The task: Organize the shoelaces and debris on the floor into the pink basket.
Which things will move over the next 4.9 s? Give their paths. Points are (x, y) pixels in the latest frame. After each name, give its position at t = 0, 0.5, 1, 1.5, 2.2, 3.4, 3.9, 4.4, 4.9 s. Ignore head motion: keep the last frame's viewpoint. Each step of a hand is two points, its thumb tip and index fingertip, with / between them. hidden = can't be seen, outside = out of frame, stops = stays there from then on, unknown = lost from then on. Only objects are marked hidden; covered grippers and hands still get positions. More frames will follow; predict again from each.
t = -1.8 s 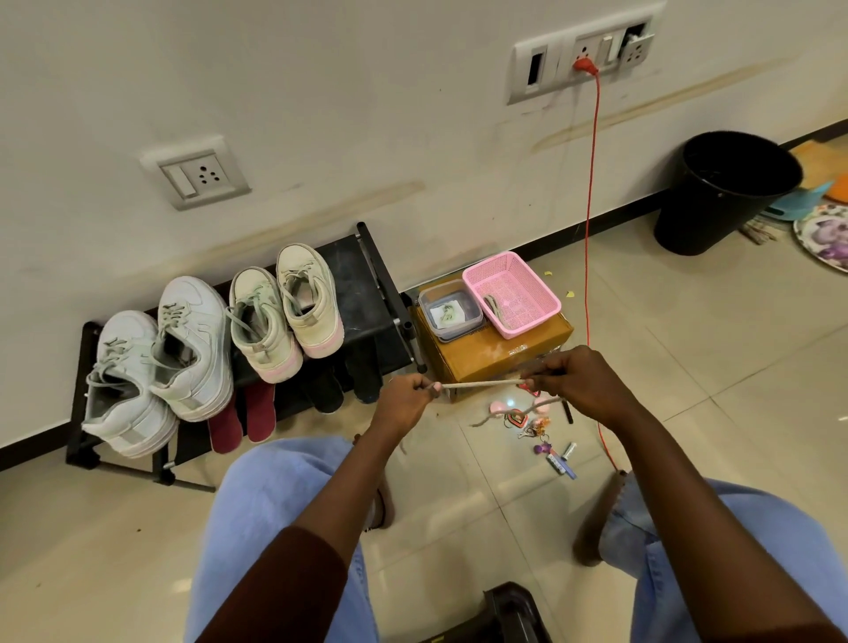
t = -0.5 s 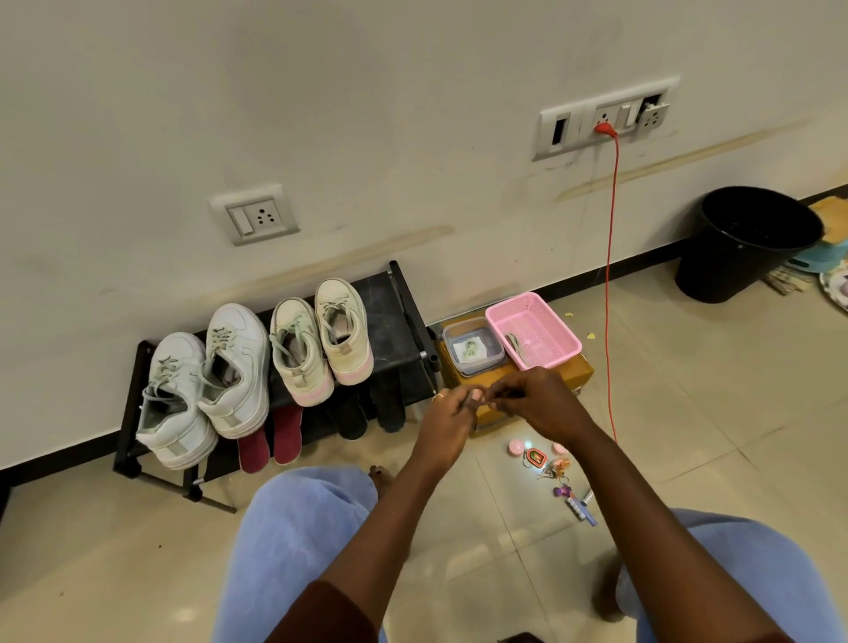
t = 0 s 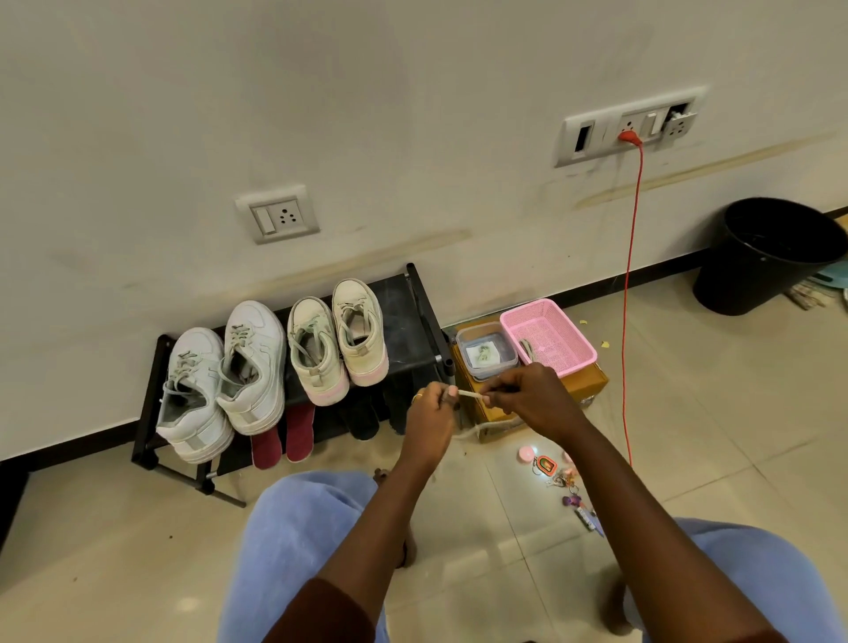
grey-white shoelace: (470, 395) (464, 390) (484, 430) (499, 386) (488, 388) (471, 422) (482, 436) (462, 401) (479, 435)
left hand: (450, 385)/(456, 398) (415, 385)/(419, 392) (478, 392)/(490, 406) (442, 374)/(447, 385) (427, 387)/(433, 399) (470, 387)/(478, 374) (478, 383)/(486, 377) (413, 357)/(416, 354) (478, 385)/(489, 390)
right hand: (488, 395)/(479, 389) (514, 388)/(504, 379) (494, 403)/(486, 395) (569, 391)/(550, 385) (584, 398)/(550, 388) (483, 391)/(477, 377) (490, 394)/(483, 385) (502, 434)/(486, 422) (503, 424)/(495, 415)

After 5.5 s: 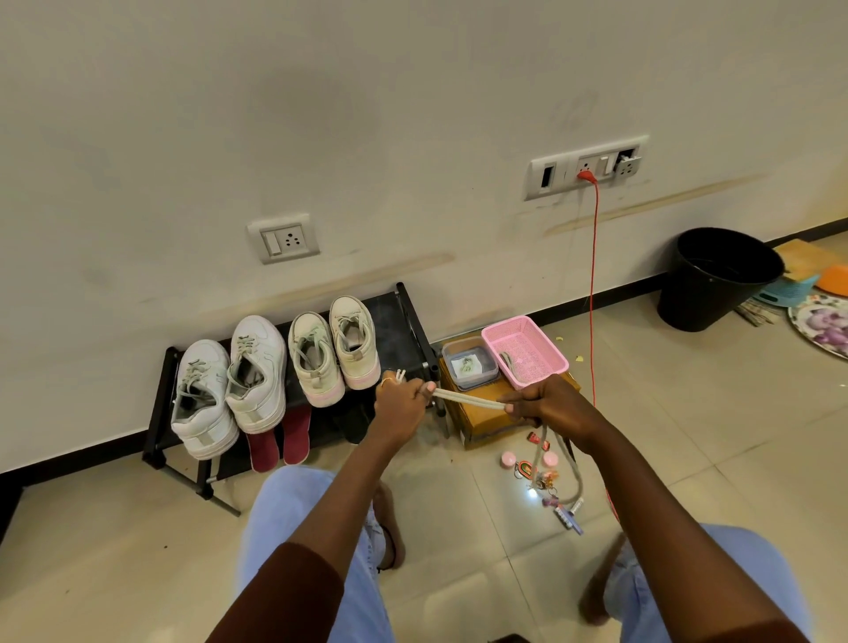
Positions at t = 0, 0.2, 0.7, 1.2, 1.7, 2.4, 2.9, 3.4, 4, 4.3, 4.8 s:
grey-white shoelace: (470, 400) (466, 407) (479, 407) (479, 416) (486, 408) (470, 501) (464, 431) (475, 425) (466, 421) (470, 439) (467, 455)
left hand: (425, 382)/(425, 397) (434, 387)/(437, 388) (464, 401)/(466, 414) (467, 402)/(473, 404) (447, 399)/(452, 412) (439, 395)/(459, 397) (453, 395)/(476, 387) (457, 373)/(480, 374) (410, 354)/(421, 359) (426, 361)/(442, 373) (467, 396)/(486, 407)
right hand: (508, 409)/(500, 407) (501, 409)/(493, 401) (498, 410)/(490, 403) (497, 412)/(488, 405) (527, 417)/(517, 417) (490, 415)/(475, 411) (468, 386)/(471, 373) (477, 373)/(477, 357) (487, 437)/(480, 445) (511, 452)/(506, 461) (495, 427)/(477, 424)

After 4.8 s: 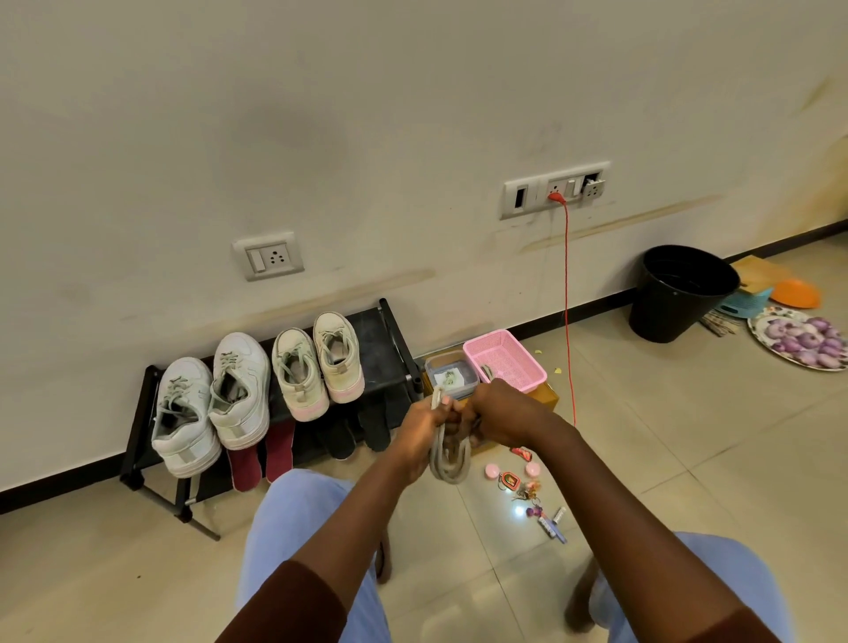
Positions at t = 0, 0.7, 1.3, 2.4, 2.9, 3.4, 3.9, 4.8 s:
grey-white shoelace: (448, 451) (456, 435) (508, 359) (508, 378) stops
small round pink jar: (492, 471) (492, 471) (492, 471) (492, 471) (496, 468) (499, 469) (516, 367) (518, 373)
small round pink jar: (533, 469) (533, 469) (533, 469) (533, 469) (532, 462) (526, 466) (535, 371) (524, 383)
left hand: (448, 402)/(466, 411) (458, 383)/(471, 396) (510, 338)/(516, 355) (509, 365)/(506, 370) (499, 463)/(497, 446) (501, 465)/(500, 455) (519, 372)/(515, 355) (514, 368)/(518, 360)
right hand: (475, 430)/(458, 427) (450, 401)/(463, 398) (508, 365)/(506, 368) (539, 394)/(535, 392) (530, 460)/(536, 450) (527, 462)/(531, 451) (530, 373)/(538, 360) (537, 377)/(535, 373)

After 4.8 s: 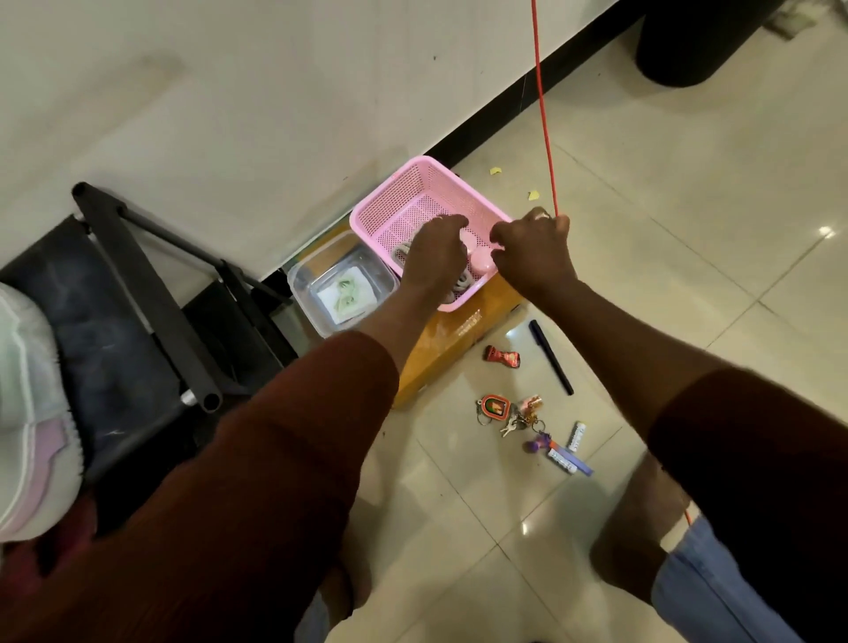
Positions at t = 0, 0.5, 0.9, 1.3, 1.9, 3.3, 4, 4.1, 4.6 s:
white battery: (576, 436) (576, 436) (573, 437) (558, 379) (525, 257) (480, 236) stops
white battery: (562, 461) (562, 461) (562, 461) (557, 464) (467, 287) (456, 230) stops
keys with orange charm: (525, 412) (525, 412) (525, 412) (525, 412) (525, 412) (525, 412) (532, 405) (531, 406) (517, 380)
purple keychain: (538, 443) (538, 443) (538, 443) (538, 443) (538, 443) (538, 443) (532, 443) (531, 444) (546, 405)
left hand: (457, 240)/(462, 219) (539, 420)/(547, 407) (538, 473)/(546, 464) (531, 473)/(536, 469) (466, 295)/(456, 285) (498, 284)/(496, 279) (518, 401)/(516, 396) (517, 399)/(516, 395) (514, 386)/(505, 374)
right hand: (506, 247)/(501, 237) (574, 398)/(577, 394) (584, 422)/(590, 416) (580, 424)/(588, 420) (522, 260)/(528, 243) (514, 278)/(511, 263) (535, 441)/(536, 430) (533, 443)/(534, 435) (541, 407)/(545, 406)

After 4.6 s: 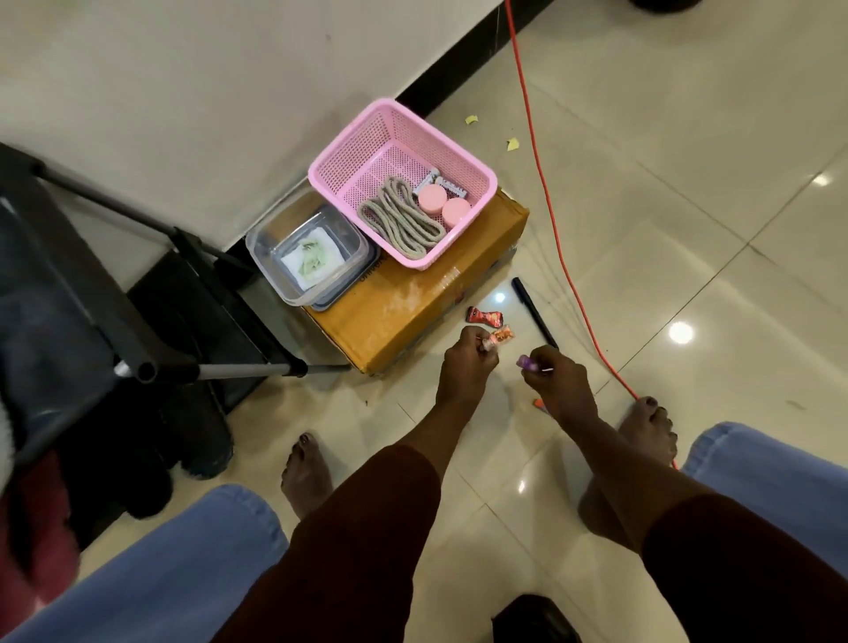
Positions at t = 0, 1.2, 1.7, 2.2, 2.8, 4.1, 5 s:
keys with orange charm: (497, 339) (351, 166) (349, 189) stops
purple keychain: (527, 363) (364, 165) (368, 191) stops
red framed keychain: (539, 403) (539, 403) (539, 403) (539, 403) (481, 361) (427, 217) (383, 167)
red candy wrapper: (484, 317) (484, 317) (484, 317) (484, 317) (479, 315) (451, 190) (399, 155)
left hand: (494, 346)/(485, 334) (338, 158)/(341, 156) (330, 155)/(334, 144) (445, 259)/(454, 251) (470, 360)/(468, 341) (421, 229)/(413, 219) (349, 146)/(344, 139)
right hand: (523, 366)/(527, 365) (373, 163)/(380, 165) (385, 172)/(379, 166) (479, 280)/(468, 257) (496, 316)/(493, 317) (441, 213)/(453, 196) (402, 162)/(403, 155)

